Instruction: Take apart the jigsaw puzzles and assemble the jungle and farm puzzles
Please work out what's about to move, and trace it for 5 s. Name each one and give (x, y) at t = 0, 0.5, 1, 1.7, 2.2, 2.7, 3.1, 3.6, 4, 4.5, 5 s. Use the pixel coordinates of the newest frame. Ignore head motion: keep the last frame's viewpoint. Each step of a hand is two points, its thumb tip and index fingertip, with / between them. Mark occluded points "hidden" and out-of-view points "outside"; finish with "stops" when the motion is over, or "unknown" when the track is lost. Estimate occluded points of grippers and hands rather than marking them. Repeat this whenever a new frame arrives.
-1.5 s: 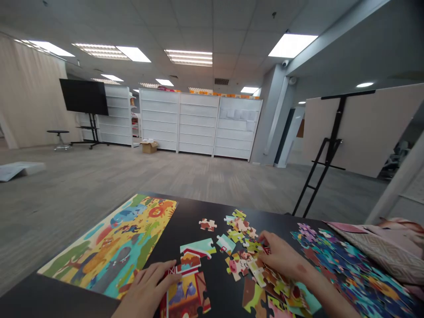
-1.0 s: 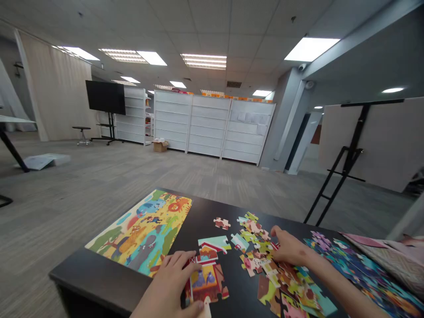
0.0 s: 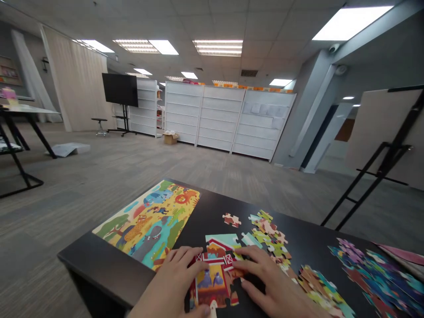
red barn roof puzzle piece with window: (231, 262) (234, 256) (235, 258) (228, 245) stops
farmer and barn door puzzle piece: hidden hidden hidden hidden (277, 259) (276, 252) (243, 252) (227, 268) (231, 271) stops
partly assembled red barn puzzle section: (211, 276) (212, 276) (212, 277) (202, 254) (204, 253) (204, 255) (206, 258) stops
left hand: (206, 310)/(213, 269) (203, 307)/(214, 270) (204, 303)/(212, 271) (195, 274)/(201, 255) (197, 272)/(202, 256) (195, 277)/(204, 261) (193, 284)/(205, 266) (190, 286)/(205, 269) (191, 282)/(204, 266) (194, 283)/(214, 274) (196, 284)/(213, 273)
right hand: (247, 282)/(233, 265) (245, 275)/(232, 263) (257, 272)/(241, 254) (293, 276)/(278, 258) (287, 273)/(274, 262) (283, 257)/(280, 255) (251, 244)/(247, 246) (239, 286)/(229, 271) (249, 290)/(233, 279) (247, 286)/(231, 275) (282, 252)/(282, 253)

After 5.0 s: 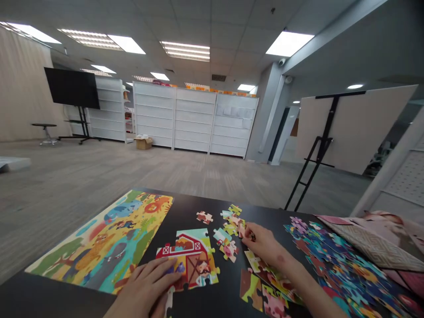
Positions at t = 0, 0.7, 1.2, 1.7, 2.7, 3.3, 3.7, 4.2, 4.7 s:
cow face puzzle piece: (229, 250) (229, 250) (228, 242) (227, 244) (219, 271) (211, 263) stops
cream and brown cow body puzzle piece: hidden hidden hidden (238, 241) (238, 241) (236, 244) (227, 252) (223, 258) (224, 258)
left hand: (164, 295)/(182, 277) (164, 298)/(180, 277) (162, 297)/(179, 276) (161, 296)/(179, 278) (159, 298)/(176, 279) (163, 294)/(176, 279) (166, 280)/(176, 272) stops
right hand: (247, 240)/(247, 241) (229, 249)/(229, 246) (237, 245)/(229, 235) (267, 261)/(261, 252) (226, 287)/(217, 282) (238, 250)/(232, 239) (229, 244)/(228, 242) (226, 248)/(229, 252) (227, 247)/(224, 248)

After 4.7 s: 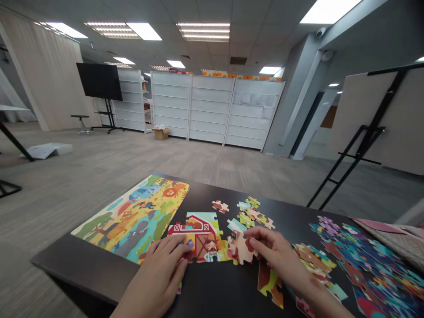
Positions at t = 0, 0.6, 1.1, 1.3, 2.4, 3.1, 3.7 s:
cream and brown cow body puzzle piece: (242, 248) (239, 263) (239, 281) (239, 278) (243, 279) (243, 280) (242, 287)
left hand: (183, 260)/(193, 252) (175, 264)/(196, 250) stops
right hand: (247, 238)/(243, 239) (244, 255)/(245, 246) (252, 275)/(244, 271) (249, 287)/(244, 273) (250, 289)/(244, 278) (258, 295)/(245, 278) (248, 314)/(245, 282)

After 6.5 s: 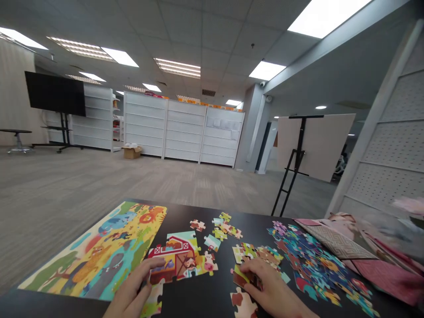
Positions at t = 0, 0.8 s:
brown and lime green puzzle piece: (241, 276) (234, 264)
right hand: (245, 280)/(241, 277) (231, 251)/(226, 251)

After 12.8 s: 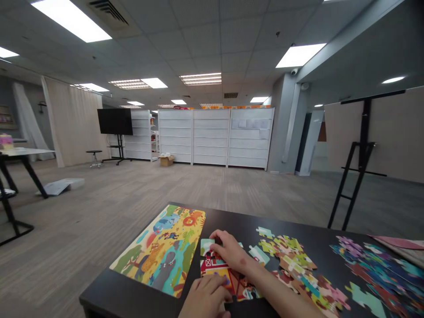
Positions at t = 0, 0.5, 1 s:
pale blue sky and roof puzzle piece: (207, 246) (208, 253) (211, 255)
left hand: outside/(229, 301) (225, 313)/(228, 303) (219, 310)/(229, 289)
right hand: (213, 246)/(210, 242) (211, 251)/(209, 247) (250, 256)/(245, 255)

